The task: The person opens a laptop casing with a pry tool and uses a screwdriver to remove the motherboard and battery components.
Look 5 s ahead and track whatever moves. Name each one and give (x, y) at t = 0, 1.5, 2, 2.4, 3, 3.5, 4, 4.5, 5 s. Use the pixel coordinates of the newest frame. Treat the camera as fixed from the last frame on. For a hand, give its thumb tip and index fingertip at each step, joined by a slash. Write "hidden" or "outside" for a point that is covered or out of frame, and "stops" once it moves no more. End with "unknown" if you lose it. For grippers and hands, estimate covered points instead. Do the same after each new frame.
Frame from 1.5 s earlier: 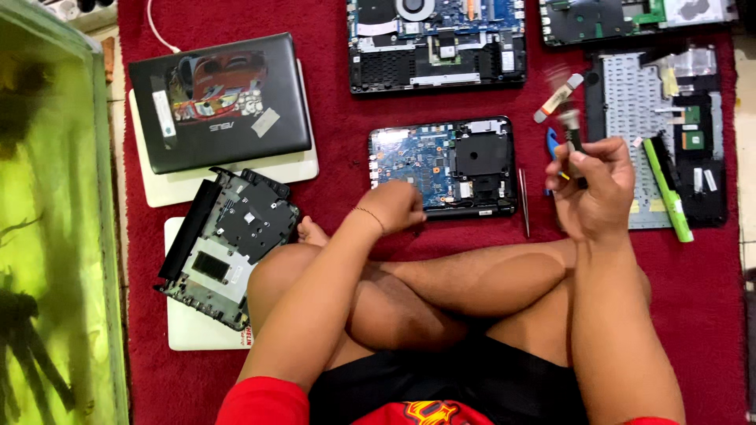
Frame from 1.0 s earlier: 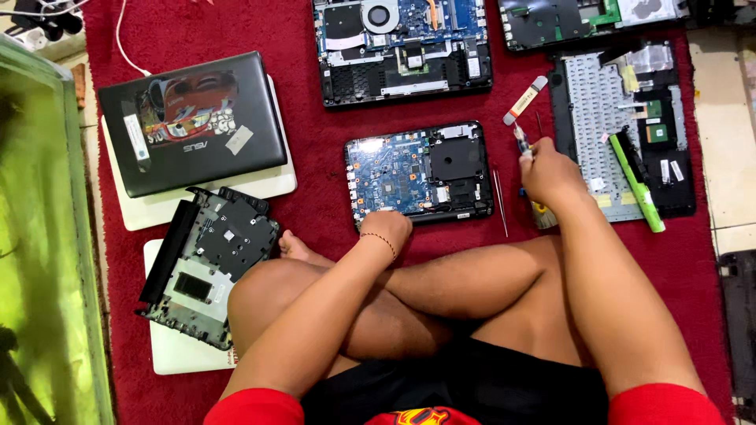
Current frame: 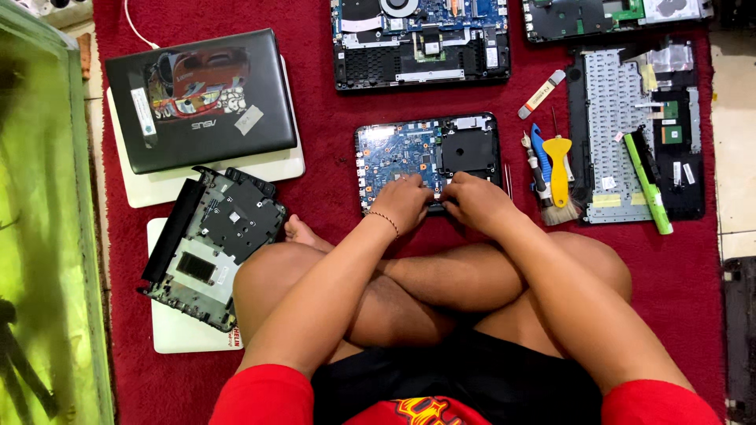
long black laptop battery: (436, 209) (436, 209) (437, 210) (446, 206) (338, 183) (206, 249) (193, 251) (205, 263) (205, 263)
left hand: (424, 208)/(426, 202) (421, 205)/(425, 203) (423, 219)/(429, 203) (430, 216)/(430, 205) (325, 207)/(320, 178) (213, 266)/(195, 259) (208, 258)/(172, 251) (375, 178)/(377, 168) (385, 206)/(386, 204)
right hand: (448, 205)/(445, 200) (445, 205)/(448, 202) (452, 195)/(455, 197) (464, 173)/(463, 171) (375, 178)/(370, 157) (250, 227)/(240, 214) (383, 180)/(378, 166) (477, 181)/(477, 169) (400, 206)/(408, 202)

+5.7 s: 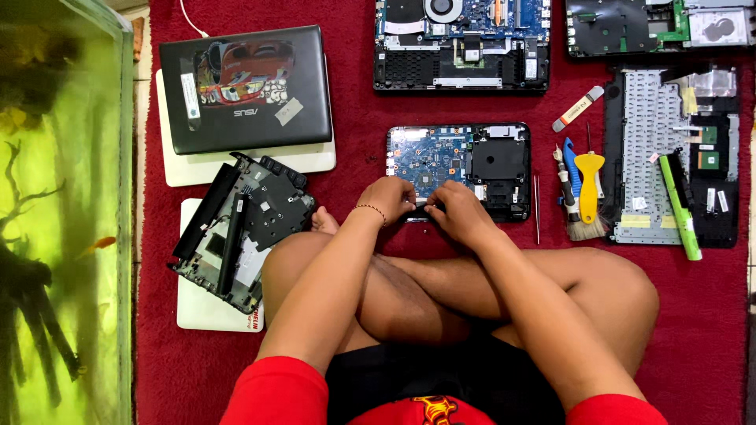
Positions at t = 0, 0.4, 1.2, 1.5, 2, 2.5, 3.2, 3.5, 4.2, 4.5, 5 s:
black and silver screwdriver: (565, 181) (565, 181) (565, 181) (565, 181) (565, 181) (565, 181) (565, 181) (559, 167) (526, 153) (538, 141) (567, 128)
black square cover plate: (497, 159) (497, 159) (497, 159) (497, 159) (497, 159) (497, 159) (497, 159) (497, 159) (497, 159) (495, 156) (501, 144)
left hand: (410, 207)/(411, 205) (412, 207)/(412, 205) (412, 213)/(415, 207) (402, 203)/(407, 198) (398, 202)/(400, 195) (398, 196)/(401, 192) (430, 208)/(444, 180) (434, 214)/(449, 184) (485, 196)/(470, 165) (486, 197)/(471, 164) (483, 155)/(470, 147)
right hand: (429, 209)/(432, 206) (429, 209)/(432, 206) (426, 212)/(427, 206) (423, 210)/(425, 209) (420, 206)/(421, 202) (429, 224)/(435, 220) (575, 166)/(582, 156) (549, 181)/(568, 176) (519, 163)/(527, 163) (517, 157)/(523, 148) (537, 129)/(547, 122)

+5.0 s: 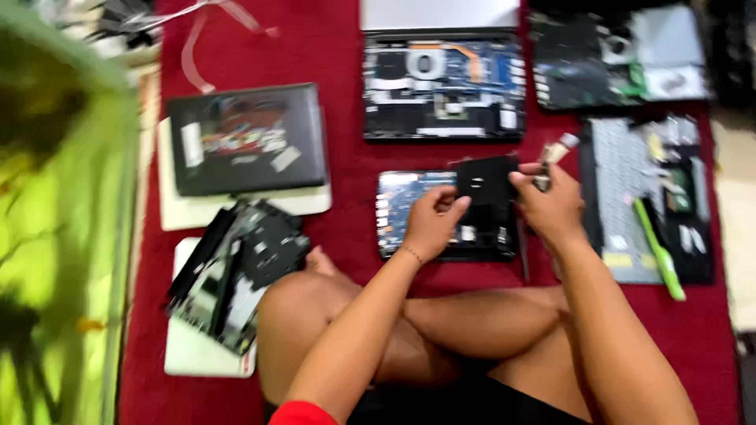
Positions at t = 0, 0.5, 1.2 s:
black and silver screwdriver: (543, 175) (271, 237) (426, 196)
black square cover plate: (486, 189) (223, 243) (220, 302)
left hand: (469, 200)/(457, 191) (207, 264)/(203, 257) (188, 323)/(174, 330)
right hand: (517, 175)/(525, 168) (263, 250)/(255, 235) (424, 207)/(423, 204)

